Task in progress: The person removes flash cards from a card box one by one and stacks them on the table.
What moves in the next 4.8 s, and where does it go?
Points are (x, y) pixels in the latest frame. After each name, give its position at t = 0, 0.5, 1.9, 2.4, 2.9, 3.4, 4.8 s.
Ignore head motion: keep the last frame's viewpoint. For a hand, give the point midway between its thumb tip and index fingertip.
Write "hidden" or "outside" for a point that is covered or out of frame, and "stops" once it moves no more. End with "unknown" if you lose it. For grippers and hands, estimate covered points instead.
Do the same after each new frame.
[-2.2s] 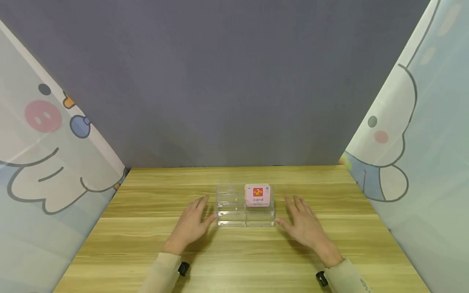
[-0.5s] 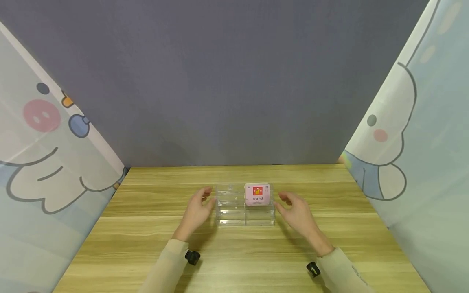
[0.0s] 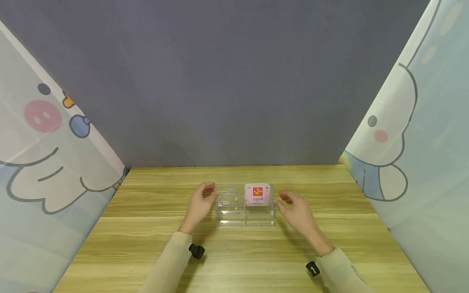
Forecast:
right hand: (278, 202) (277, 201) (271, 192) (268, 189) stops

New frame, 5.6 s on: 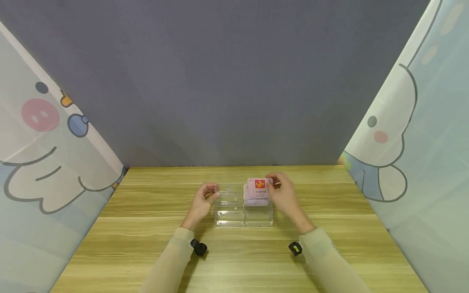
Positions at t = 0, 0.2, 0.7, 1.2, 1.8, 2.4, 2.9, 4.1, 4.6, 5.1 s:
pink flash card labeled 'card': (259, 190) (261, 187) (261, 189) (264, 193) (272, 198) (275, 202) (277, 206) (274, 227) (271, 236) (268, 241)
right hand: (267, 183) (269, 182) (269, 183) (273, 186) (280, 190) (285, 196) (286, 200) (280, 220) (276, 228) (272, 234)

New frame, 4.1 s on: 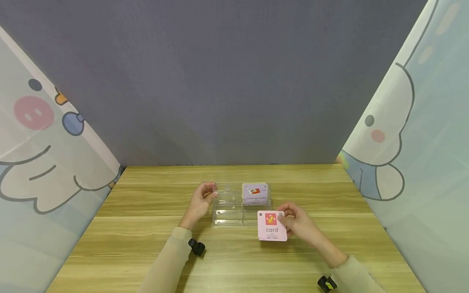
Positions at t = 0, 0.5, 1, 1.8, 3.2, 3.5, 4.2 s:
pink flash card labeled 'card': (272, 226) (270, 235) (266, 240) (266, 245) (263, 248) stops
right hand: (278, 219) (274, 227) (270, 233) (271, 240) (269, 243) (270, 238) (272, 226)

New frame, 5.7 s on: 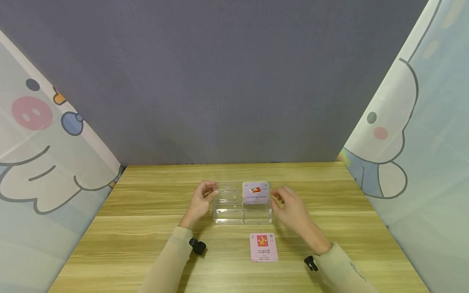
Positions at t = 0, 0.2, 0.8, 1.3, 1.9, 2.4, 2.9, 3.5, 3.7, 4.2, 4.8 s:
right hand: (272, 202) (272, 199) (269, 192) (268, 187) (263, 186) (261, 188) (261, 188) (262, 188) (262, 187) (263, 184) (266, 181)

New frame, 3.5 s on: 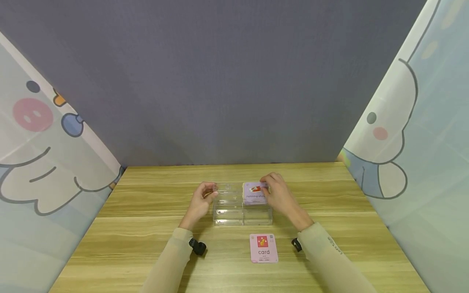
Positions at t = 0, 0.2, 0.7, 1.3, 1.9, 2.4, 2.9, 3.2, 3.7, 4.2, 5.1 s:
purple 'running shoes' flash card: (256, 193) (256, 192) (258, 190) (260, 188) (262, 189) (262, 192) (263, 194) (263, 196) (263, 199) (263, 203) (262, 215)
right hand: (262, 188) (262, 187) (263, 184) (266, 182) (267, 184) (268, 186) (269, 188) (269, 190) (269, 193) (269, 197) (268, 210)

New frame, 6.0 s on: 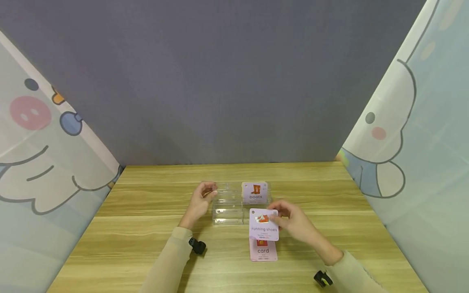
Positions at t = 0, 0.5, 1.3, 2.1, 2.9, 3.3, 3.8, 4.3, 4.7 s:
purple 'running shoes' flash card: (264, 225) (263, 231) (263, 240) (263, 244) stops
right hand: (270, 220) (269, 225) (267, 236) (265, 239) stops

